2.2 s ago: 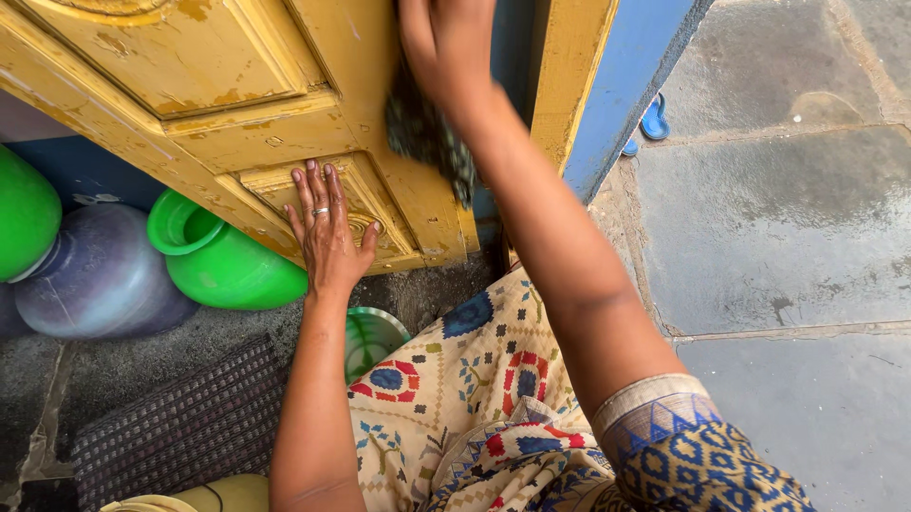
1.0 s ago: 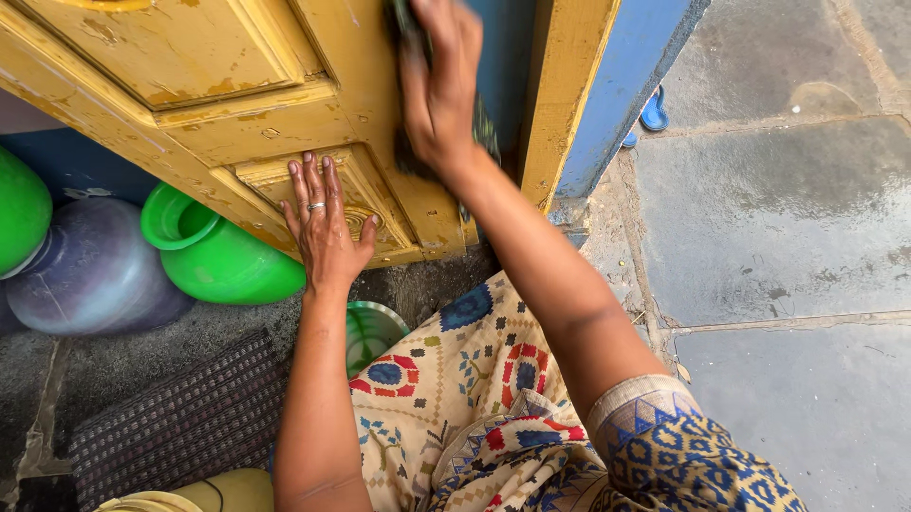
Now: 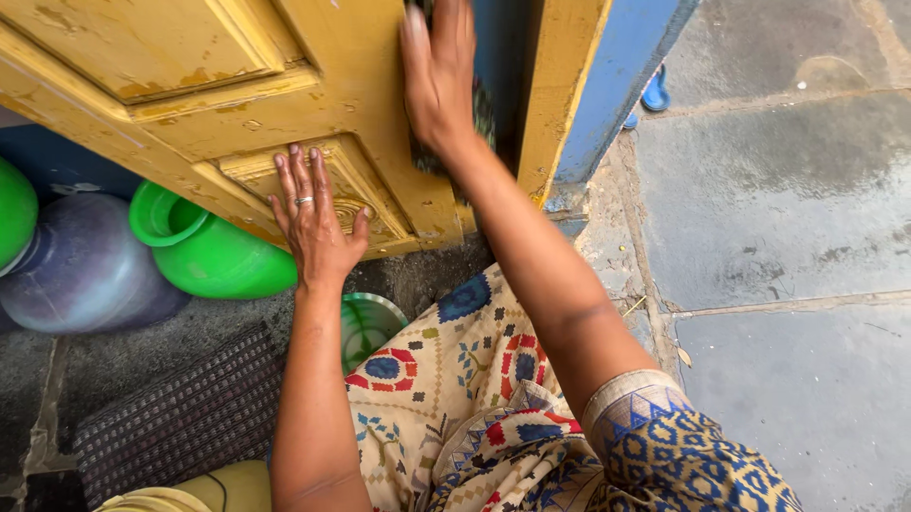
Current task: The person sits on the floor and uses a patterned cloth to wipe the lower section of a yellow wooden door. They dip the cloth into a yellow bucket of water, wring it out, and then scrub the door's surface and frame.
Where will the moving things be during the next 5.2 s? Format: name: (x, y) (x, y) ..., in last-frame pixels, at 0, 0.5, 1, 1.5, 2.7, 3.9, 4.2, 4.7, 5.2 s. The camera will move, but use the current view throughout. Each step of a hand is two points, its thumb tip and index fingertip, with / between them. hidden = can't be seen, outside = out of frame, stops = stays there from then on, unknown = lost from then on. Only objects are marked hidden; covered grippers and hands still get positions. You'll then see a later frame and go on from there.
dark green patterned cloth: (458, 121) (456, 98) (474, 126) (465, 151) (466, 196) (460, 202) (460, 199) (453, 176) (458, 216)
left hand: (365, 211)/(313, 151) (363, 211)/(313, 152) (363, 211)/(313, 149) (360, 206)/(309, 147) (354, 204)/(312, 148) (350, 206)/(309, 147) (348, 211)/(311, 151) (342, 209)/(309, 146) (348, 199)/(306, 149)
right hand: (415, 27)/outside (450, 122)/(463, 77) (422, 55)/(433, 10) (460, 182)/(468, 150) (467, 221)/(478, 182) (463, 217)/(468, 197) (465, 211)/(465, 190) (453, 198)/(461, 169) (463, 227)/(465, 199)

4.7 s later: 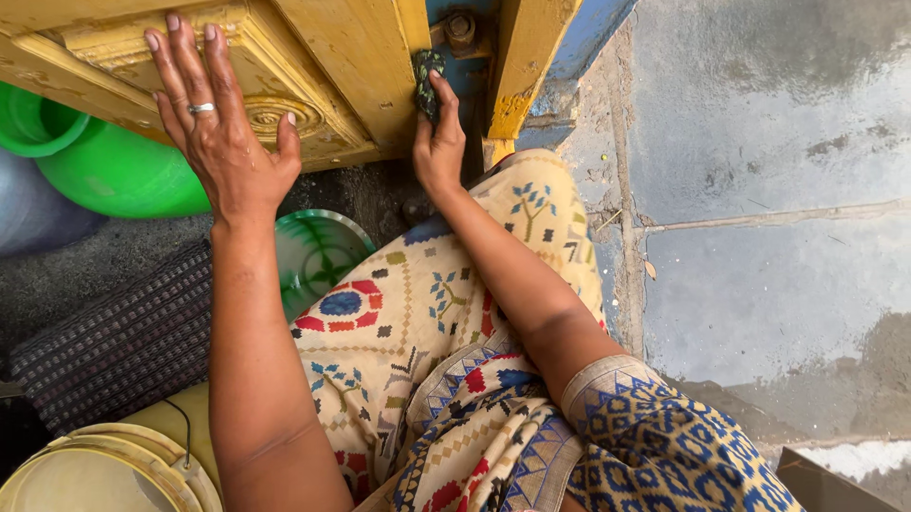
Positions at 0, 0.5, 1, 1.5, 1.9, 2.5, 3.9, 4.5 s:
dark green patterned cloth: (427, 82) (435, 133) (449, 85) (454, 114) (455, 105) (442, 122) (443, 112) (440, 129)
left hand: (277, 131)/(212, 40) (283, 118)/(205, 45) (294, 122)/(209, 47) (290, 128)/(214, 46) (297, 124)/(214, 43) (296, 130)/(218, 48) (295, 131)/(214, 43) (303, 125)/(217, 34)
right hand: (427, 113)/(438, 75) (440, 146)/(443, 111) (450, 118)/(458, 85) (453, 140)/(463, 104) (458, 135)/(462, 98) (457, 146)/(454, 118) (451, 130)/(453, 110) (448, 144)/(444, 121)

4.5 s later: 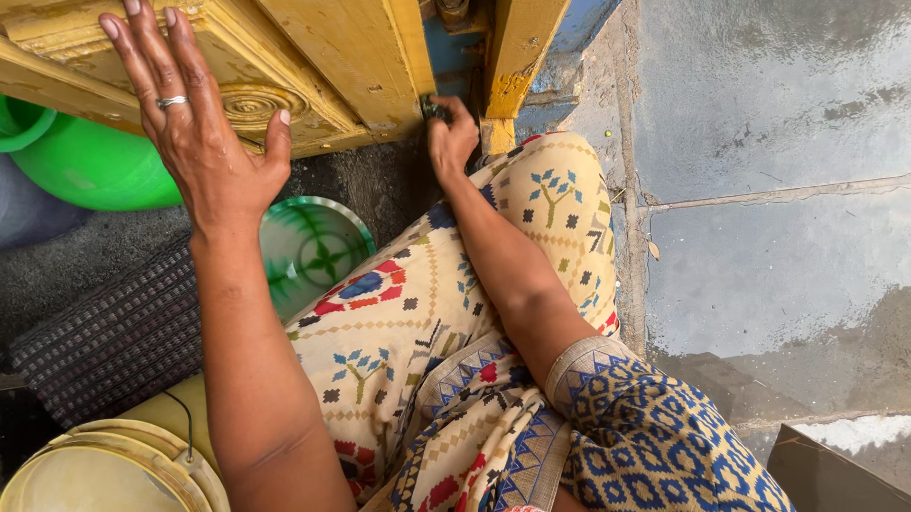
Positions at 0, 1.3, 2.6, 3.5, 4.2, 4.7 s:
dark green patterned cloth: (433, 110) (449, 95) (443, 69) (445, 82) (457, 80) (462, 80)
left hand: (280, 112)/(175, 13) (276, 123)/(179, 24) (278, 132)/(181, 25) (268, 130)/(172, 30) (261, 130)/(165, 37) (252, 132)/(166, 34)
right hand: (441, 126)/(436, 101) (453, 109)/(459, 78) (445, 95)/(450, 54) (442, 98)/(453, 61) outside unknown

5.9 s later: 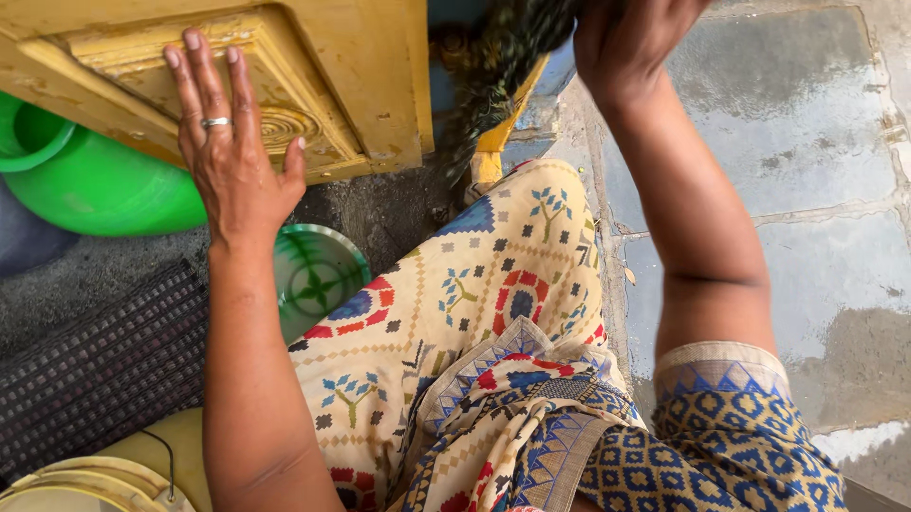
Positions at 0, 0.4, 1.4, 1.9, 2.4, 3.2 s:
dark green patterned cloth: (475, 69) (487, 33) (503, 48) (507, 100) (545, 17) (489, 51)
left hand: (295, 146)/(228, 58) (299, 142)/(226, 55) (299, 141)/(233, 56) (295, 140)/(233, 55) (300, 114)/(250, 69) (254, 120)/(231, 119)

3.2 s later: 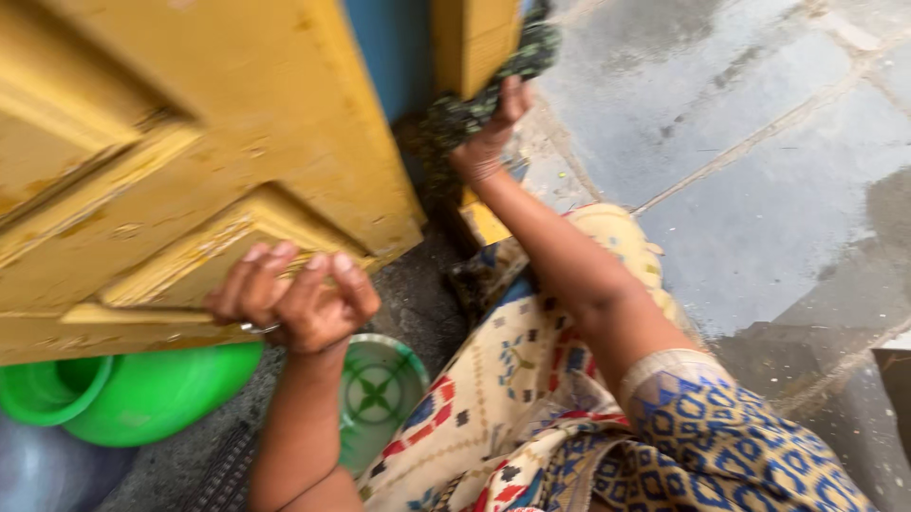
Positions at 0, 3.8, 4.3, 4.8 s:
dark green patterned cloth: (477, 102) (458, 160) (464, 147) (455, 152)
left hand: (339, 256)/(324, 265) (463, 241)/(448, 226) stops
right hand: (461, 115)/(510, 83) (486, 109)/(469, 93) (486, 98)/(472, 84) (478, 144)/(467, 138)

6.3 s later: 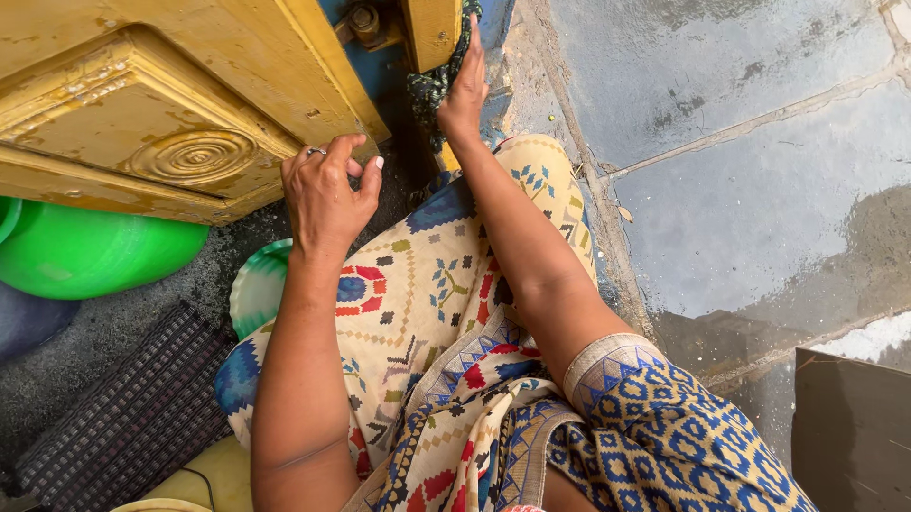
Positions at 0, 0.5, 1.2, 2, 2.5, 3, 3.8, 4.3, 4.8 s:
dark green patterned cloth: (434, 90) (433, 127) (434, 114) (448, 114) (448, 94) (423, 141) (441, 112) (422, 137) (447, 90)
right hand: (463, 92)/(475, 20) (449, 116)/(472, 89) (454, 94)/(477, 34) (469, 102)/(476, 59) (472, 76)/(479, 38) (442, 117)/(462, 94) (456, 104)/(472, 59) (437, 115)/(458, 107) (463, 90)/(478, 16)

